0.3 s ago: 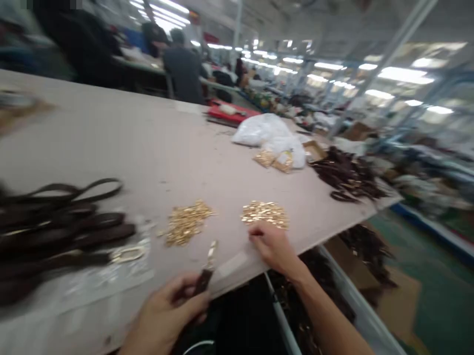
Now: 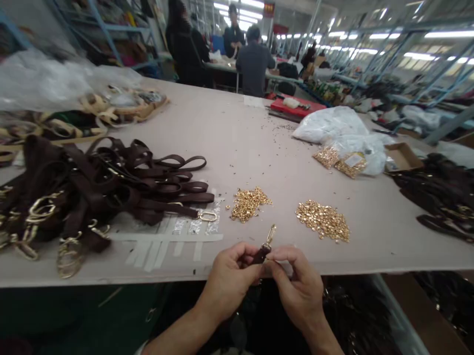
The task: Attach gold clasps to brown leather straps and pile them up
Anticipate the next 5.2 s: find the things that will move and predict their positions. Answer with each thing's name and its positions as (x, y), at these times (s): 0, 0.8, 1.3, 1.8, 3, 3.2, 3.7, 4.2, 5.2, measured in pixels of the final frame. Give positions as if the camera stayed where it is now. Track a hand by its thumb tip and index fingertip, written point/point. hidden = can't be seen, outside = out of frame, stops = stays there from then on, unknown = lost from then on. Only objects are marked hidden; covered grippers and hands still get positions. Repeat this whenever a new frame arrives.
brown leather strap with gold clasp: (260, 256) (265, 272) (262, 274) (261, 270) (267, 280) (262, 271) (267, 277) (274, 281) (260, 266)
left hand: (273, 265)/(266, 260) (260, 279)/(273, 275) (262, 281)/(272, 281) (259, 278)/(270, 277) (257, 287)/(277, 280) (256, 279)/(271, 274) (259, 285)/(273, 278) (259, 285)/(277, 280) (249, 276)/(261, 267)
right hand: (274, 264)/(274, 263) (270, 273)/(280, 265) (275, 284)/(271, 280) (275, 279)/(271, 273) (272, 285)/(281, 281) (273, 279)/(275, 273) (280, 284)/(275, 283) (278, 288)/(285, 292) (262, 273)/(272, 268)

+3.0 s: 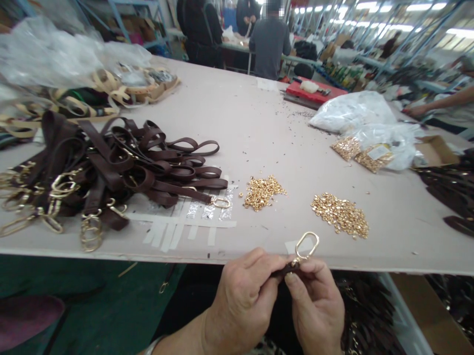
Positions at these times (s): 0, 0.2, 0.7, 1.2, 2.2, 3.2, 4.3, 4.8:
brown leather strap with gold clasp: (285, 269) (280, 261) (285, 267) (293, 272) (277, 255) (273, 257) (274, 269) (275, 277)
left hand: (275, 275)/(297, 271) (272, 268)/(289, 264) (277, 274)/(292, 269) (277, 274)/(297, 271) (267, 265)/(279, 257) (277, 260)/(281, 258) (275, 266)/(281, 262) (267, 275)/(274, 263)
right hand: (289, 274)/(299, 271) (290, 269)/(293, 264) (298, 274)/(294, 274) (297, 278)/(305, 283) (280, 263)/(289, 258) (281, 262)/(283, 251) (262, 293)/(267, 257) (278, 289)/(273, 262)

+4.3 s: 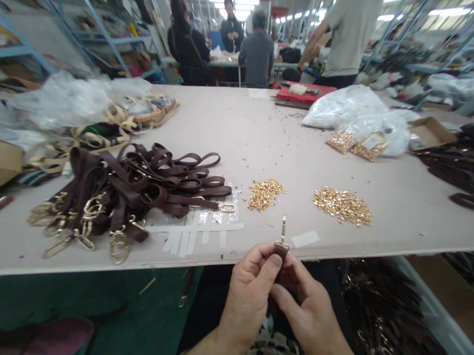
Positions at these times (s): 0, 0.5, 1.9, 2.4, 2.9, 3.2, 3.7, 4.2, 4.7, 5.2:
brown leather strap with gold clasp: (202, 203) (202, 203) (208, 205) (195, 164) (235, 223) (248, 236) (255, 250) (266, 249) (255, 237) (251, 230)
left hand: (280, 254)/(285, 251) (274, 264)/(279, 253) (209, 206)/(217, 208) (206, 168)/(209, 155) (245, 224)/(248, 218) (258, 238)/(263, 230) (259, 255)/(274, 246) (266, 257)/(274, 244) (254, 238)/(258, 232) (260, 240)/(259, 233)
right hand: (273, 282)/(274, 250) (287, 277)/(278, 253) unknown

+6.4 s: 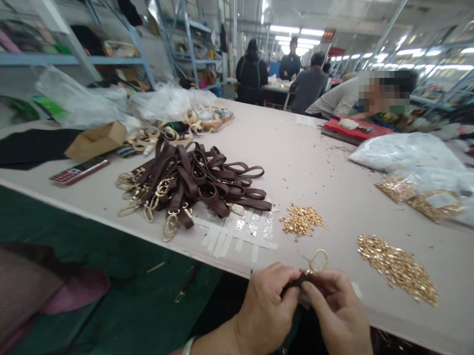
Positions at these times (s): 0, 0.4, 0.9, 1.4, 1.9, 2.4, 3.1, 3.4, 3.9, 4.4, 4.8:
brown leather strap with gold clasp: hidden hidden hidden (207, 213) (242, 231) (248, 230) (302, 280) (299, 284) (300, 286) (301, 275) (298, 272)
brown leather strap with gold clasp: hidden hidden hidden (197, 213) (236, 239) (238, 232) stops
left hand: (294, 292)/(309, 292) (218, 228)/(221, 223) unknown

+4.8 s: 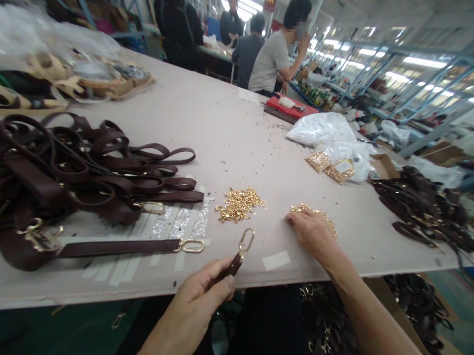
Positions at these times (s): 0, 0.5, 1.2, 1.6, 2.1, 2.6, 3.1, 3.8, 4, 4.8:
brown leather strap with gold clasp: (230, 270) (228, 263) (221, 282) (310, 312) hidden hidden hidden hidden hidden hidden
brown leather strap with gold clasp: (130, 248) (130, 248) (130, 248) (130, 248) (126, 256) (141, 257) (182, 253) (201, 286) (219, 295) (237, 281)
left hand: (236, 275)/(243, 262) (237, 274)/(235, 269) (222, 285)/(234, 281) (188, 262)/(197, 244) (154, 253)/(164, 246) (163, 264)/(170, 253) (205, 264)/(213, 242) (212, 286)/(225, 264) (220, 296)/(234, 279) (229, 280)/(235, 269)
right hand: (293, 220)/(286, 222) (254, 260)/(254, 261) (237, 279)/(246, 279) (315, 312)/(321, 299) (290, 262)/(290, 254) (250, 222)/(243, 218) (227, 251)/(231, 248) (217, 284)/(225, 279) (223, 296)/(236, 285) (318, 243)/(312, 240)

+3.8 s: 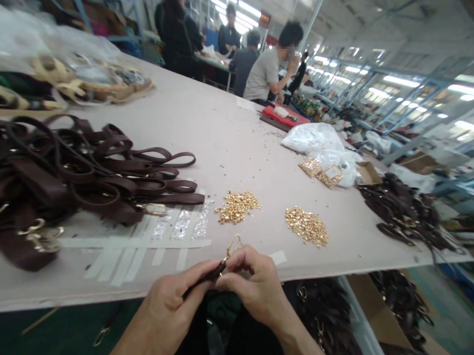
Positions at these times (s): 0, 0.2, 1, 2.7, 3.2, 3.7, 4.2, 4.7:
brown leather strap with gold clasp: (210, 277) (223, 285) (237, 275) (235, 285) hidden hidden hidden hidden
brown leather strap with gold clasp: (136, 206) (136, 206) (136, 206) (136, 206) (136, 206) (140, 207) (155, 203) (177, 175)
left hand: (215, 282)/(227, 262) (223, 292)/(235, 276) (231, 277)/(235, 268) (234, 294)/(247, 286) (109, 246)/(118, 235) (144, 215)/(150, 215) (166, 205)/(170, 207) (188, 166)/(202, 162)
right hand: (220, 280)/(228, 275) (226, 292)/(238, 281) (312, 244)/(306, 241) (244, 280)/(251, 272) unknown

